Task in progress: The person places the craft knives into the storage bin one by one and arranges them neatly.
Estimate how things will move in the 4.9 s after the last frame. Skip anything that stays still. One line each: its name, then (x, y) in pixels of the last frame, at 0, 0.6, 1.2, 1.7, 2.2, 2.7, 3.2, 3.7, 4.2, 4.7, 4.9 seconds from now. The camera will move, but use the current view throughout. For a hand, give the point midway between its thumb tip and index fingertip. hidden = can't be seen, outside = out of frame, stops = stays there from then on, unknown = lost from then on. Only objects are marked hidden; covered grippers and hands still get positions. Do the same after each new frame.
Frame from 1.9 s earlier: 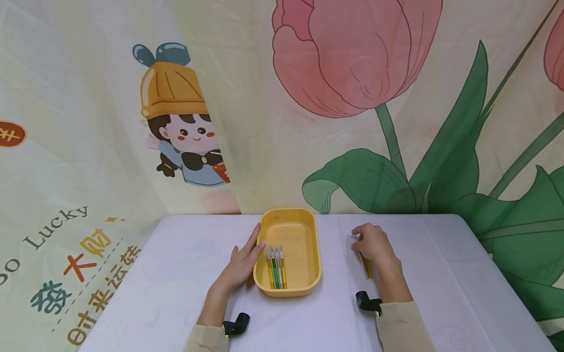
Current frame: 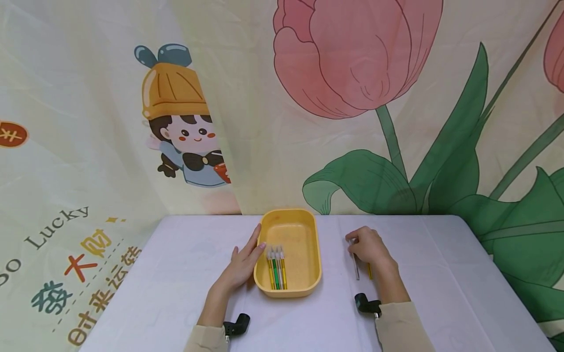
silver craft knife: (354, 258) (350, 254) (341, 249) (334, 246) (327, 244) (321, 244) (315, 245) (310, 246) (308, 248) (303, 251) (300, 253)
right hand: (331, 242) (328, 235) (319, 228) (313, 224) (307, 224) (301, 224) (294, 227) (289, 228) (286, 229) (282, 232) (279, 235)

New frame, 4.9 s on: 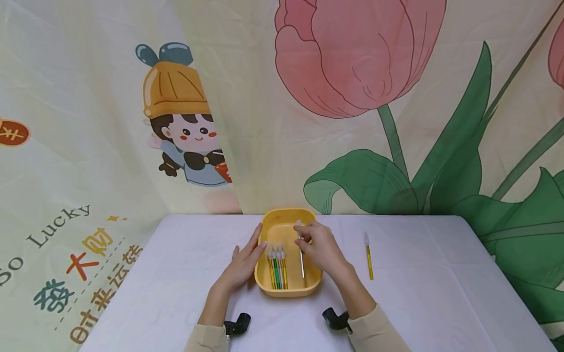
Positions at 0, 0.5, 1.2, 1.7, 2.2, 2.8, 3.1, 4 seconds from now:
silver craft knife: (301, 252) (297, 257) (293, 263) (289, 265) stops
right hand: (280, 234) (275, 239) (271, 244) (268, 247) (267, 249) (268, 252) stops

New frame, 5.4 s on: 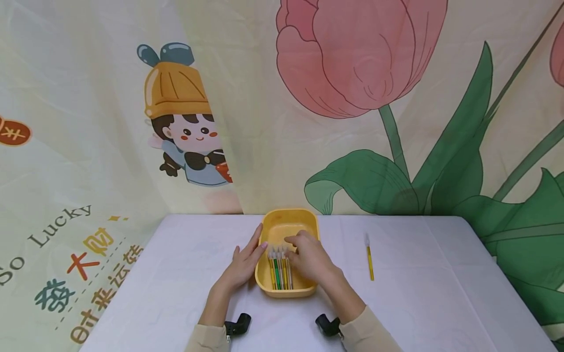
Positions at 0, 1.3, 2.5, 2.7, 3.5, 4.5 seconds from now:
right hand: (270, 246) (290, 231) (312, 225) (315, 224) (327, 224) (338, 225)

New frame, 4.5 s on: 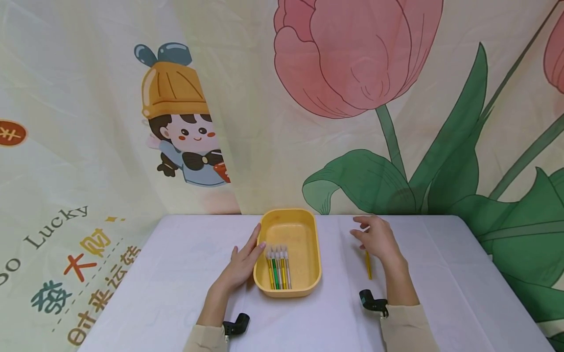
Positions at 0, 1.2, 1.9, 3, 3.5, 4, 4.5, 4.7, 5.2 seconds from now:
gold craft knife: (368, 258) (368, 258) (368, 258) (367, 257) (368, 258) (369, 260) (366, 257) (362, 254) (353, 250)
right hand: (336, 224) (346, 229) (345, 239) (344, 242) (346, 242) (345, 245) (343, 239) (340, 235) (333, 228)

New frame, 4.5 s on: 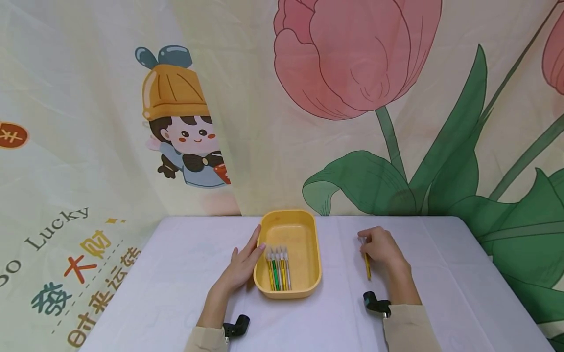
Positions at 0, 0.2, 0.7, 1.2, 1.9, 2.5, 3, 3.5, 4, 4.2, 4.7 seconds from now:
gold craft knife: (366, 258) (362, 255) (353, 251) (344, 247) (329, 247) (321, 247) (320, 246) (313, 246) (308, 247) (307, 249) (303, 253)
right hand: (343, 240) (340, 236) (333, 229) (324, 226) (308, 227) (300, 229) (300, 227) (293, 226) (288, 229) (287, 229) (282, 232)

